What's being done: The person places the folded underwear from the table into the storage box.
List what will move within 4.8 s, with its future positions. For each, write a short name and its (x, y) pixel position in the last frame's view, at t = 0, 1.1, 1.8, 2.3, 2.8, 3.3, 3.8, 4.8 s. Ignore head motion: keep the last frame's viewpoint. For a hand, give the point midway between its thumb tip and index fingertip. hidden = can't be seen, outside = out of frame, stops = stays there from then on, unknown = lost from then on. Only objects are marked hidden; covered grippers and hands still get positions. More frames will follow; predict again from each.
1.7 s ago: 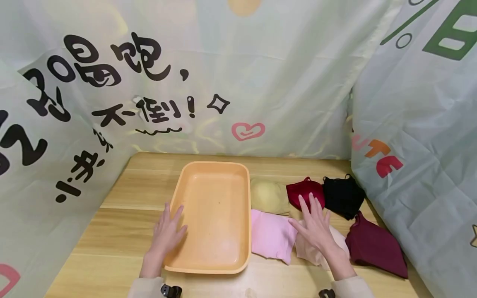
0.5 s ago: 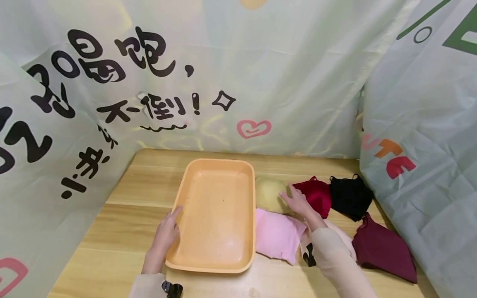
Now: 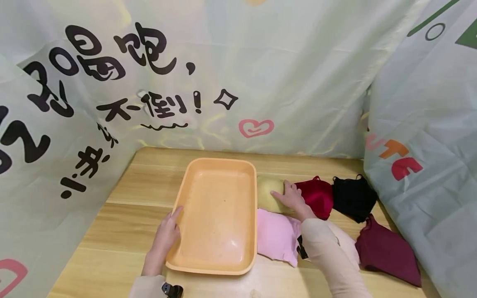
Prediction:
folded yellow bra: (274, 194) (278, 189) (272, 179) (247, 183) (240, 186) (238, 189) (236, 191) (232, 193)
right hand: (283, 186) (292, 180) (289, 171) (264, 175) (256, 178) (252, 182) (246, 183) (245, 186)

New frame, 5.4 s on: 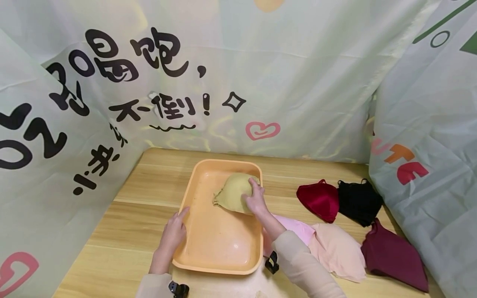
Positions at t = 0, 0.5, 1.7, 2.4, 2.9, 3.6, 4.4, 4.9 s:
folded pink bra: (296, 229) (296, 229) (296, 229) (296, 229) (296, 229) (296, 229) (296, 229) (301, 241)
right hand: (250, 188) (250, 187) (260, 194) (274, 199) (285, 203) (290, 212) (286, 225) (289, 224)

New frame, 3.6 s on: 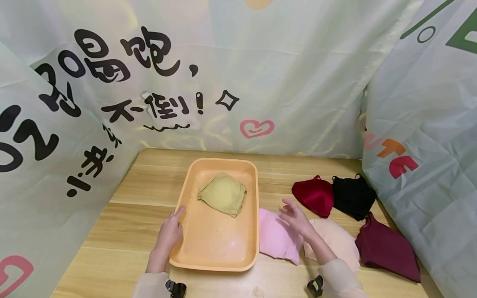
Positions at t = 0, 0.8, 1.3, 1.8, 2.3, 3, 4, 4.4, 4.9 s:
folded pink bra: (281, 235) (281, 235) (285, 235) (287, 237) (286, 233) (287, 213) (259, 205) (244, 209) (233, 216)
right hand: (285, 208) (281, 221) (284, 221) (288, 217) (287, 218) (297, 200) (274, 193) (258, 196) (246, 203)

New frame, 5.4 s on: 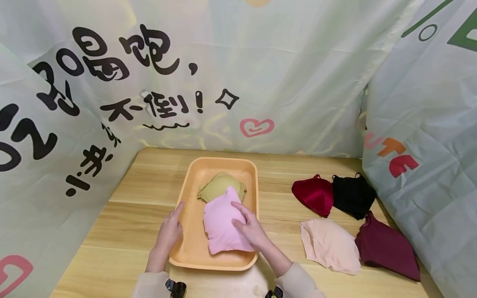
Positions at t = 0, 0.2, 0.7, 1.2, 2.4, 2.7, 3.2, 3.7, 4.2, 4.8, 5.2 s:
folded pink bra: (227, 222) (224, 226) (218, 234) stops
right hand: (235, 212) (233, 217) (230, 226) (233, 229) (254, 203) (264, 197) (279, 189) (288, 185) (296, 183) (309, 180) (316, 181)

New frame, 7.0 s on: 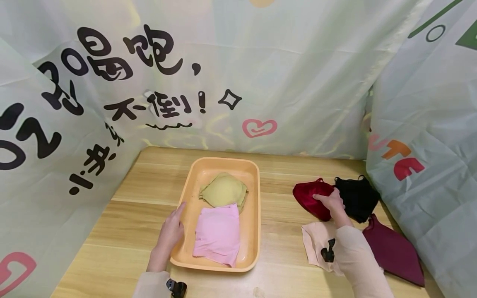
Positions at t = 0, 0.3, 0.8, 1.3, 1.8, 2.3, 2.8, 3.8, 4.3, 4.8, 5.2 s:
folded red satin bra: (314, 198) (314, 197) (314, 198) (313, 198) (314, 193) (309, 186) (300, 181) (281, 175) (270, 174) (260, 175) (253, 176)
right hand: (332, 193) (332, 191) (332, 191) (332, 189) (331, 185) (329, 180) (319, 176) (299, 171) (289, 171) (279, 171) (272, 173)

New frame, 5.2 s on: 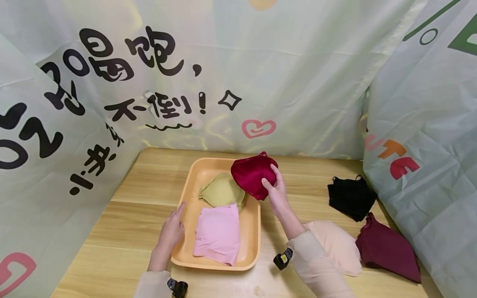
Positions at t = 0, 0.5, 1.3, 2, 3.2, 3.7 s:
folded red satin bra: (253, 175) (244, 177) (234, 181) (230, 183) (226, 187) (227, 187)
right hand: (271, 172) (261, 174) (249, 178) (242, 179) (241, 185) (244, 188)

